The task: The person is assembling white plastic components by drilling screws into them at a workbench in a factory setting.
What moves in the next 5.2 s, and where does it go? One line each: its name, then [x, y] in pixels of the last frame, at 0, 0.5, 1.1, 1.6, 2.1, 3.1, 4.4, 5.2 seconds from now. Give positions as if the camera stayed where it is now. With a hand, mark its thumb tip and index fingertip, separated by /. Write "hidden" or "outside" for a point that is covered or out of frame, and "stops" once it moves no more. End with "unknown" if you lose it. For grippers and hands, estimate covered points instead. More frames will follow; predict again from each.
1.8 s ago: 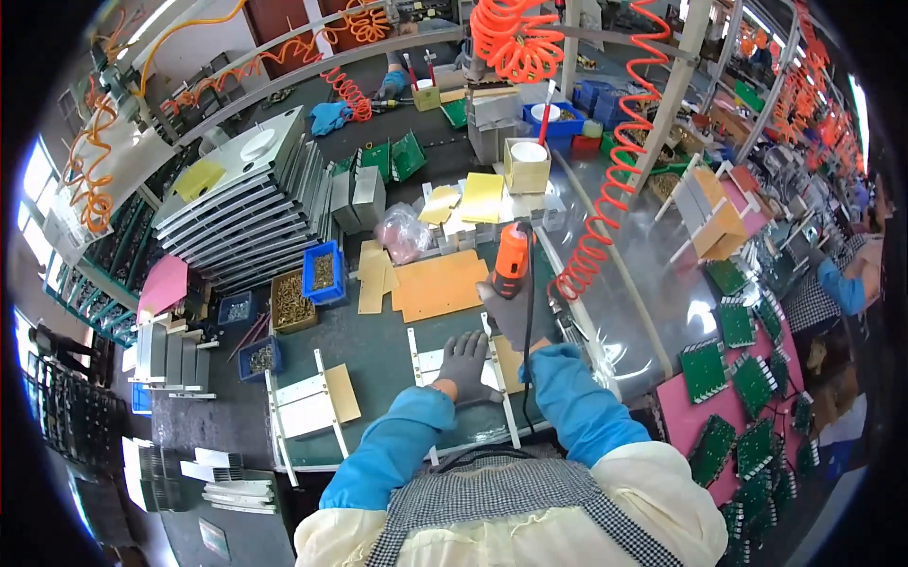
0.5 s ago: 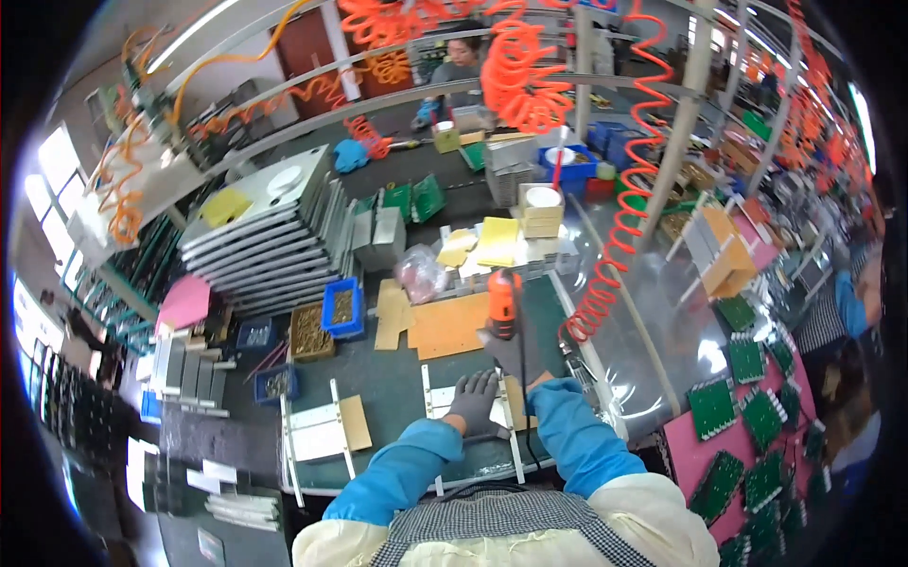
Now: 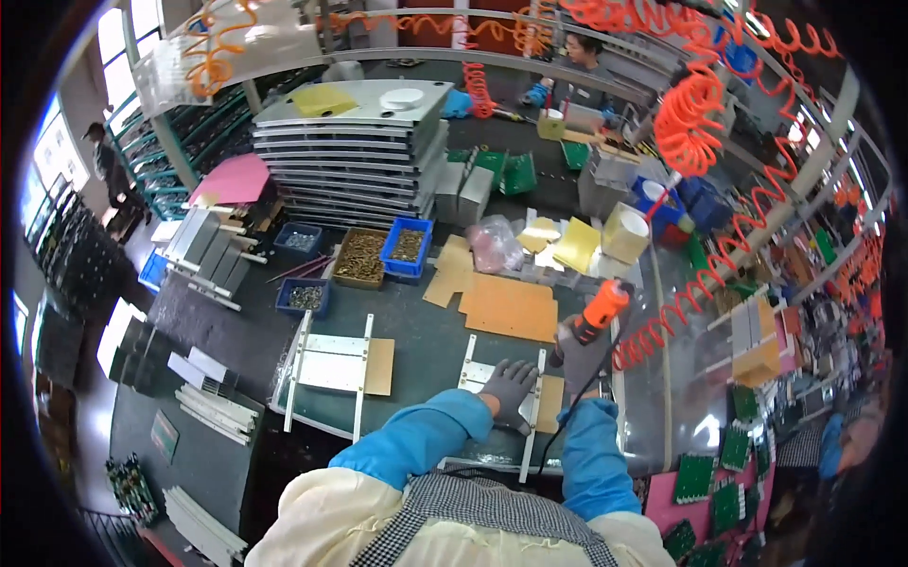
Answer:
orange electric screwdriver: [599, 312] [607, 321] [605, 316] [625, 351] [629, 354] [607, 420] [629, 364] [572, 339]
left hand: [526, 431]/[537, 369] [529, 435]/[544, 371] [532, 430]/[546, 366] [534, 417]/[546, 362] [531, 413]/[541, 373] [527, 432]/[540, 371] [476, 387]/[453, 368] [475, 387]/[464, 385]
right hand: [562, 330]/[573, 328] [574, 333]/[586, 312] [568, 329]/[573, 326] [512, 315]/[519, 300] [520, 317]/[524, 301] [561, 415]/[590, 389] [600, 355]/[607, 343] [532, 337]/[563, 310]

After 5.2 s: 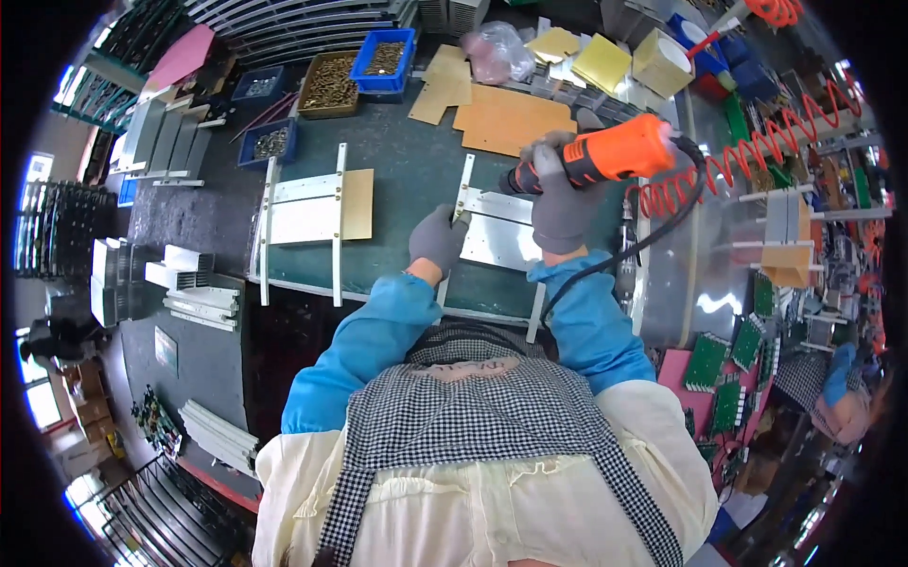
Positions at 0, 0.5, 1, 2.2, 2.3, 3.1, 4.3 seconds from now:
orange electric screwdriver: [593, 157] [679, 218] [603, 155] [447, 97] [457, 91] [572, 147] [543, 119]
left hand: [467, 217]/[455, 215] [463, 221]/[456, 213] [465, 225]/[462, 214] [463, 231]/[459, 217] [463, 229]/[459, 216] [468, 221]/[464, 209] [480, 226]/[478, 212]
right hand: [538, 150]/[579, 117] [648, 189]/[673, 177] [552, 145]/[591, 121] [424, 138]/[440, 97] [429, 132]/[447, 92] [518, 145]/[525, 138] [514, 178]/[525, 146]

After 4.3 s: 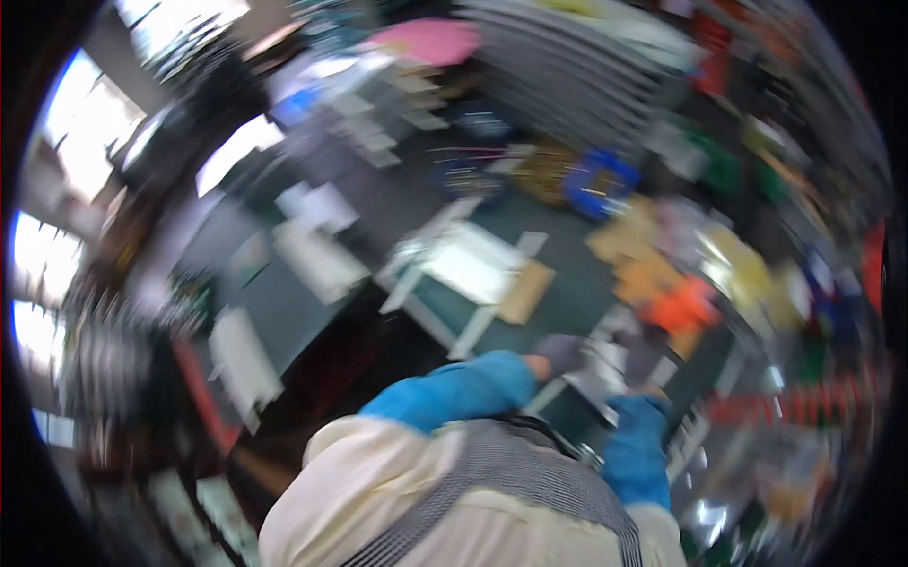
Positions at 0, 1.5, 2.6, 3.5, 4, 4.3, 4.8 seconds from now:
orange electric screwdriver: [678, 312] [677, 370] [632, 297] [629, 350] [664, 384] [659, 388] [654, 386]
left hand: [584, 365]/[587, 352] [584, 352]/[576, 347] [569, 362]/[566, 348] [562, 377]/[566, 349] [572, 383]/[576, 344] stops
right hand: [635, 345]/[655, 325] [651, 346]/[687, 335] [597, 307]/[621, 294] [590, 353]/[617, 326] [619, 366]/[654, 349] [616, 369]/[656, 348] [608, 368]/[650, 346]

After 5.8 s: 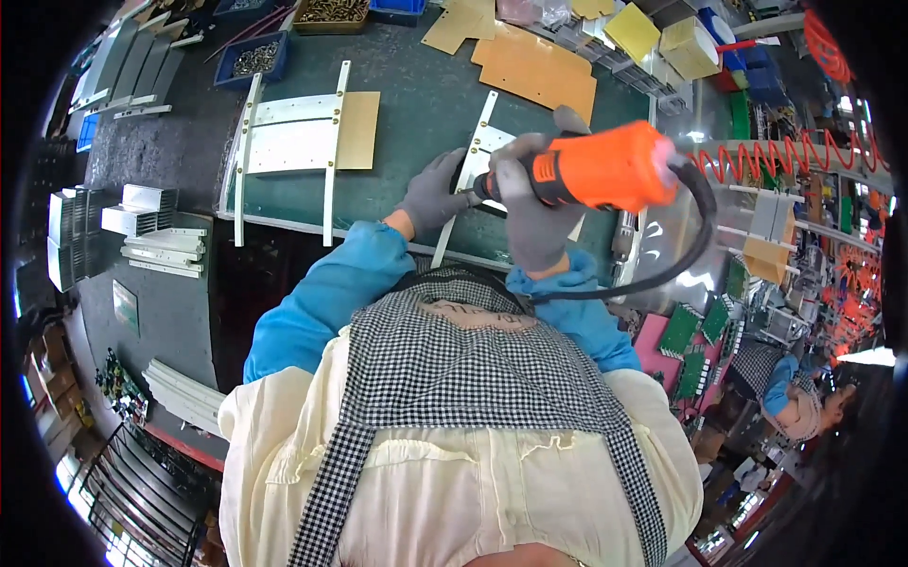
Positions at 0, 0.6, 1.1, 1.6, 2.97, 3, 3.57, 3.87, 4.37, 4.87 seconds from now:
orange electric screwdriver: [582, 170] [541, 153] [613, 156] [708, 284] [682, 241] [669, 244] [585, 283] [570, 241] [588, 229] [588, 229]
heat sink assembly with white rails: [508, 167] [508, 167] [508, 167] [505, 164] [466, 169] [464, 170] [458, 150] [466, 151] [485, 147] [463, 147]
left hand: [478, 199]/[462, 150] [474, 210]/[465, 159] [475, 203]/[457, 165] [447, 197]/[459, 202] [425, 215]/[426, 211] [423, 214]/[425, 211] [414, 188]/[411, 191] [415, 189]/[417, 190] [427, 177]/[424, 182] [396, 173]/[399, 181]
right hand: [505, 165]/[560, 112] [462, 162]/[500, 111] [552, 169]/[576, 127] [700, 270]/[705, 260] [670, 250]/[674, 225] [657, 255]/[670, 224] [613, 262]/[605, 246] [595, 226]/[575, 216] [552, 205]/[528, 205] [472, 237]/[463, 236]

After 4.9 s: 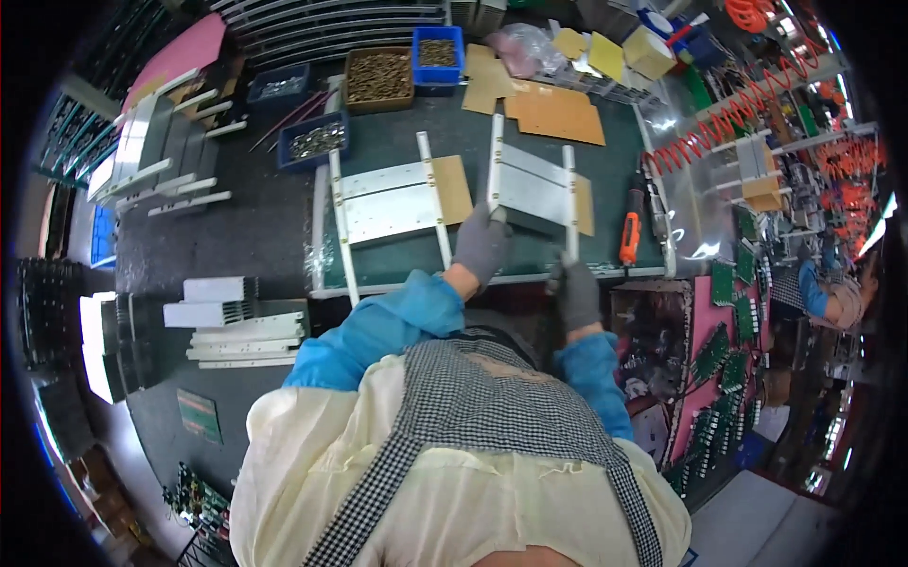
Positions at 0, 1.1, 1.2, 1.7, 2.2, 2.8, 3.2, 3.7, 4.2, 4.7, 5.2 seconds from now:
heat sink assembly with white rails: [535, 184] [371, 189] [377, 180] [378, 191] [378, 191] [139, 54] [93, 114] [96, 129] stops
heat sink assembly with white rails: [389, 201] [389, 201] [389, 201] [389, 201] [398, 220] [171, 88] [122, 128] [127, 142] stops
wide aluminium heat sink: hidden hidden hidden [101, 184] [101, 184] [101, 184] [101, 184] [101, 184] [101, 184] [106, 178] [102, 208]
wide aluminium heat sink: hidden hidden hidden hidden hidden hidden hidden hidden [104, 206] [127, 174] [117, 218]
left hand: [498, 215]/[498, 222] [339, 252]/[350, 258] [339, 245]/[349, 250] [357, 260]/[361, 254] [368, 250]/[377, 242] [149, 152]/[166, 125] [114, 152]/[122, 141] [128, 186]/[142, 170] [119, 205]/[101, 221] [123, 170]/[125, 178] [106, 227]/[116, 217]
right hand: [564, 253]/[554, 256] [447, 261]/[437, 249] [447, 258]/[438, 246] [494, 240]/[485, 240] [446, 223]/[444, 235] [243, 22]/[247, 28] [154, 64]/[155, 72] [170, 54]/[175, 65] [269, 216]/[261, 209] [274, 248]/[262, 244] [276, 244]/[266, 242]

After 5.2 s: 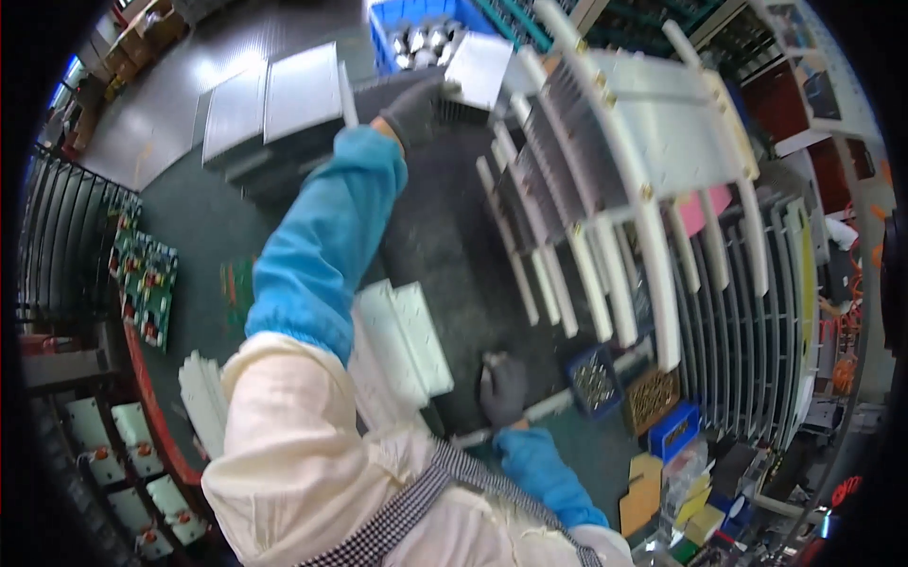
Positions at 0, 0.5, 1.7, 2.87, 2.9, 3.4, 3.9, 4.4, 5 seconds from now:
narrow aluminium heat sink: [424, 337] [412, 324] [568, 532] [593, 528] [599, 530] [586, 468] [592, 486] stops
narrow aluminium heat sink: hidden hidden [562, 529] [600, 541] [609, 544] [594, 533] [598, 545] stops
wide aluminium heat sink: [478, 68] [211, 263] [542, 476] [573, 549] [573, 549] [573, 549] [559, 501] outside outside
wide aluminium heat sink: [468, 105] [262, 261] [520, 477] [544, 540] [544, 540] [544, 540] [548, 507] outside [580, 529]
left hand: [451, 83]/[465, 90] [198, 338]/[228, 280] [507, 463]/[511, 440] [593, 531]/[605, 508] [599, 533]/[613, 511] [576, 480]/[602, 475] [505, 451]/[535, 409] [561, 530]/[579, 491] [554, 456]/[556, 439]
right hand: [487, 372]/[486, 359] [401, 377]/[426, 327] [542, 542]/[563, 541] [591, 554]/[602, 536] [595, 556]/[608, 542] [582, 535]/[604, 528] [583, 526]/[603, 518] [537, 528]/[579, 497] [573, 555]/[588, 555]

